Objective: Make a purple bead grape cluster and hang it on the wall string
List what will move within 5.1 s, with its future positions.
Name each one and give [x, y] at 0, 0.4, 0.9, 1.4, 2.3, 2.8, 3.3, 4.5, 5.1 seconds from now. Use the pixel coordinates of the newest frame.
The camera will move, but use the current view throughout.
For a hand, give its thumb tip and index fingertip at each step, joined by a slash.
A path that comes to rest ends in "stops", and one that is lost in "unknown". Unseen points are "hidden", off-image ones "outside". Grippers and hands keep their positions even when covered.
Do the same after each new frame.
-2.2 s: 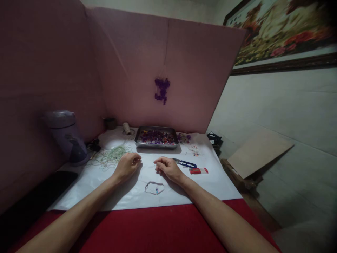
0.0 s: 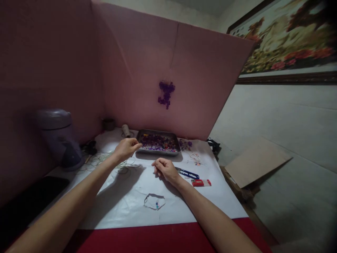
thin clear beading thread: hidden hidden hidden hidden [121, 127] [147, 138] [158, 158] stops
left hand: [142, 144]/[138, 150] [126, 158]/[129, 159] [115, 152]/[118, 154] [108, 149]/[108, 149] [124, 126]/[122, 130] [149, 135]/[146, 140] [153, 151]/[152, 154] [156, 155]/[152, 160] [157, 157]/[153, 163]
right hand: [154, 160]/[153, 166] [153, 163]/[153, 167] [153, 164]/[153, 167] [153, 164]/[153, 168] [153, 163]/[153, 167] [158, 158]/[156, 159] [161, 154]/[160, 159] [158, 157]/[161, 159] [159, 157]/[160, 160]

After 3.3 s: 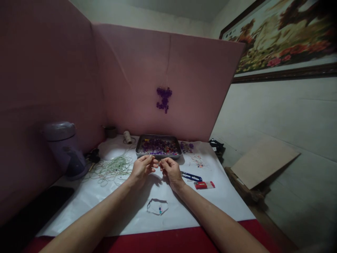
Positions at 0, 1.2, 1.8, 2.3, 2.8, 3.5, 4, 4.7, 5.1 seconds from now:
left hand: [154, 156]/[153, 158] [156, 159]/[153, 165] [157, 161]/[155, 168] [158, 162]/[155, 165] [159, 163]/[157, 166] [153, 162]/[152, 164] [156, 161]/[154, 165] [155, 159]/[153, 162] [153, 157]/[151, 160]
right hand: [162, 158]/[161, 163] [159, 161]/[162, 163] [160, 161]/[161, 164] [160, 161]/[162, 164] [156, 164]/[159, 168] [154, 170]/[156, 171] [154, 168]/[154, 170] [157, 169]/[157, 171] [158, 171]/[159, 174]

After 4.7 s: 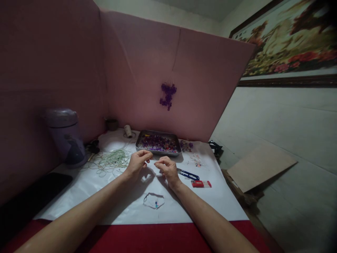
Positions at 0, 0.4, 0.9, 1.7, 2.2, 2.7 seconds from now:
left hand: [155, 154]/[152, 157] [153, 152]/[150, 155] [154, 154]/[152, 157] [157, 156]/[154, 157] [148, 150]/[145, 150] [151, 149]/[147, 153]
right hand: [156, 164]/[156, 166] [157, 166]/[157, 169] [162, 155]/[157, 158] [156, 159]/[156, 164] [156, 158]/[156, 164] [154, 165]/[153, 171]

